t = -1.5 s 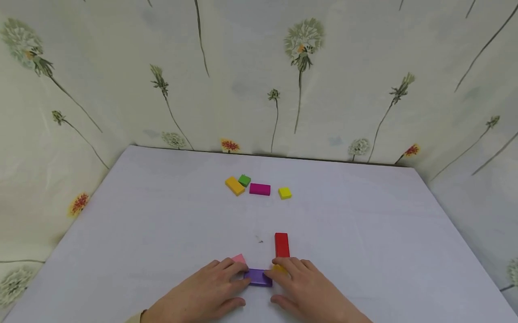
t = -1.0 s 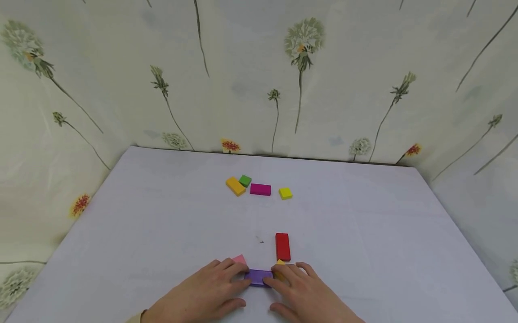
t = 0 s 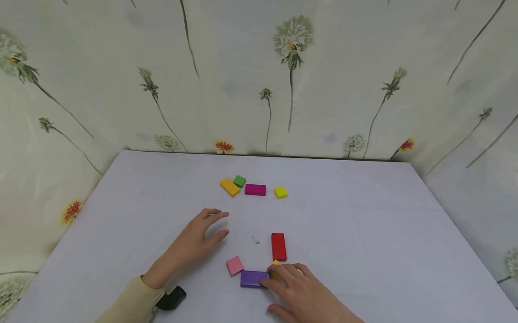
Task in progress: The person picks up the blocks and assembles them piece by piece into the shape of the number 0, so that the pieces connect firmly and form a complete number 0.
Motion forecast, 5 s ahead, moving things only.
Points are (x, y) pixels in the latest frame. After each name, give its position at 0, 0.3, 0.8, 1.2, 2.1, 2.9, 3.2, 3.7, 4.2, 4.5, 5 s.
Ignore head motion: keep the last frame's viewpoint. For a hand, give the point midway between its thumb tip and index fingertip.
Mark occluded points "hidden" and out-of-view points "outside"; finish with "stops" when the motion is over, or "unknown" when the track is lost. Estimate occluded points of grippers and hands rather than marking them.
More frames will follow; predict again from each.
long orange-yellow block: (230, 187) (230, 187) (230, 187) (230, 187) (230, 186) (230, 186) (231, 187) (232, 189) (234, 192) (235, 197) (234, 210)
left hand: (239, 222) (236, 211) (237, 198) (234, 189) (240, 186) (241, 185) (241, 184) (242, 184) (245, 186) (246, 190) (246, 203)

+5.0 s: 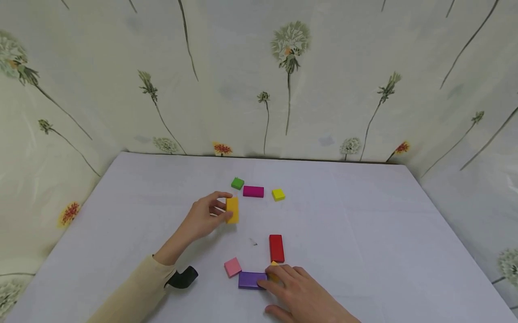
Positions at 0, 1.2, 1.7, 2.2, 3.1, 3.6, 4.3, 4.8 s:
long orange-yellow block: (232, 211) (232, 238) (232, 240) stops
left hand: (244, 205) (243, 231) (243, 233) (242, 235) (243, 235) (241, 239) (246, 280) (241, 287)

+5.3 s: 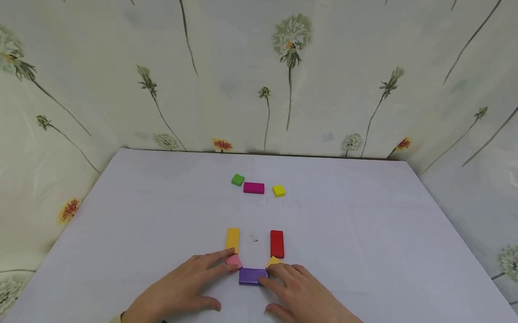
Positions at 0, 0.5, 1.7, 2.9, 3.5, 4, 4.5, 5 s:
small bright yellow block: (278, 191) (278, 191) (278, 191) (279, 191) (279, 196) (278, 198) (279, 199) (278, 203)
right hand: (271, 294) (279, 270) (294, 204) (287, 191) (287, 195) (286, 195) (288, 195) (287, 199)

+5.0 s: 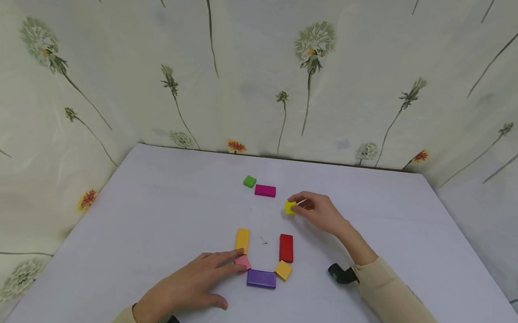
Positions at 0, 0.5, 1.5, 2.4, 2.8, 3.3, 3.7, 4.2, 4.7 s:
small bright yellow block: (291, 207) (287, 216) (288, 223) (282, 225) stops
right hand: (300, 204) (296, 213) (296, 220) (292, 222) (291, 224) (295, 220) (294, 252) (279, 289) (280, 290)

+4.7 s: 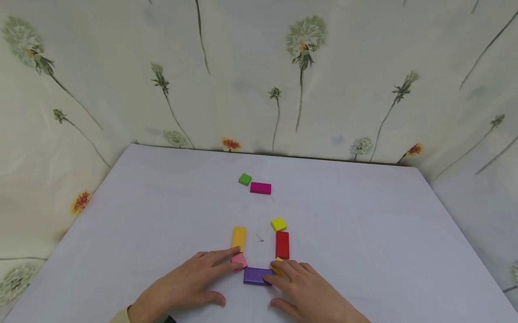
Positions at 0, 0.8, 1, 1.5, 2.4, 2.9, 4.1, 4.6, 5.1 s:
small green block: (244, 179) (244, 179) (244, 179) (244, 179) (244, 179) (246, 181) (237, 183) (238, 190) (240, 207)
left hand: (247, 279) (237, 229) (236, 219) (240, 200) (255, 182) (259, 181) (254, 185) (253, 190) (256, 205)

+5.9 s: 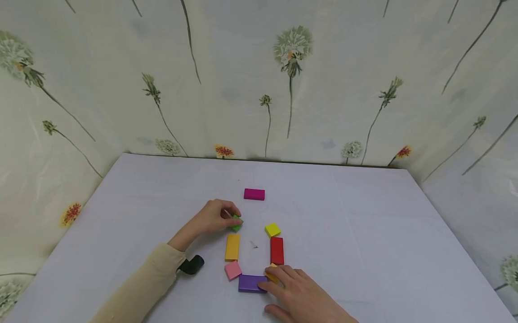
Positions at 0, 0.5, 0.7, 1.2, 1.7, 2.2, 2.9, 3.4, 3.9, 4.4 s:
left hand: (251, 219) (251, 220) (252, 221) (254, 223) (250, 221) (245, 248) (252, 280) (253, 288) stops
right hand: (270, 296) (270, 296) (270, 297) (270, 296) (270, 296) (270, 296) (269, 294) (269, 292) (270, 292) (284, 250)

